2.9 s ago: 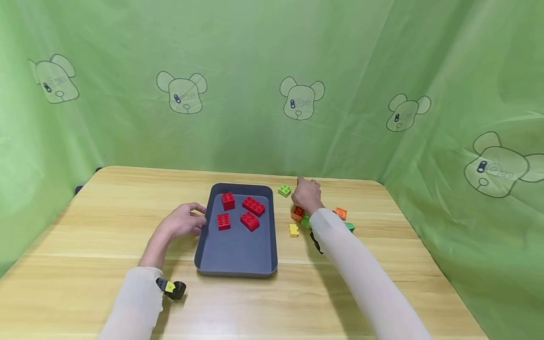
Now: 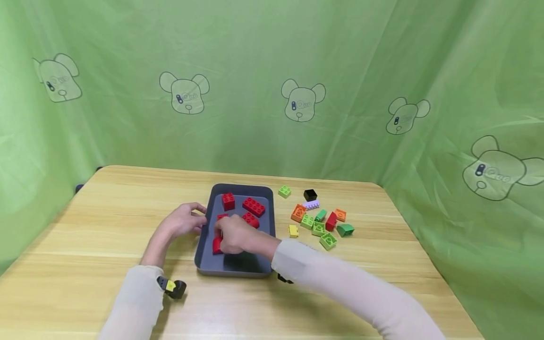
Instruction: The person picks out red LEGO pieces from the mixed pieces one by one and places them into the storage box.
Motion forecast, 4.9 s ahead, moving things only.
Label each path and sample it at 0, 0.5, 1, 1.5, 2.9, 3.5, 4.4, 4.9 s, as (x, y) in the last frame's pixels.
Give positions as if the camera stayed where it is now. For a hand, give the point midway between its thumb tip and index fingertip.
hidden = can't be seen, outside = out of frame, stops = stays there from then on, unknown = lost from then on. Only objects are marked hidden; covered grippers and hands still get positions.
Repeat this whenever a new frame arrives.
red LEGO brick: (331, 221) (331, 221) (331, 221) hidden hidden (330, 223) (326, 215) (306, 192)
right hand: (236, 242) (234, 245) (244, 230) (283, 192) unknown

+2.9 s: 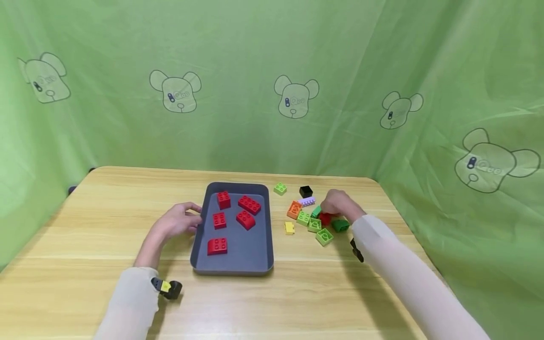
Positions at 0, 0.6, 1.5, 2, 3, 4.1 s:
red LEGO brick: hidden (326, 219) (321, 211) (301, 189) (239, 232) (244, 244)

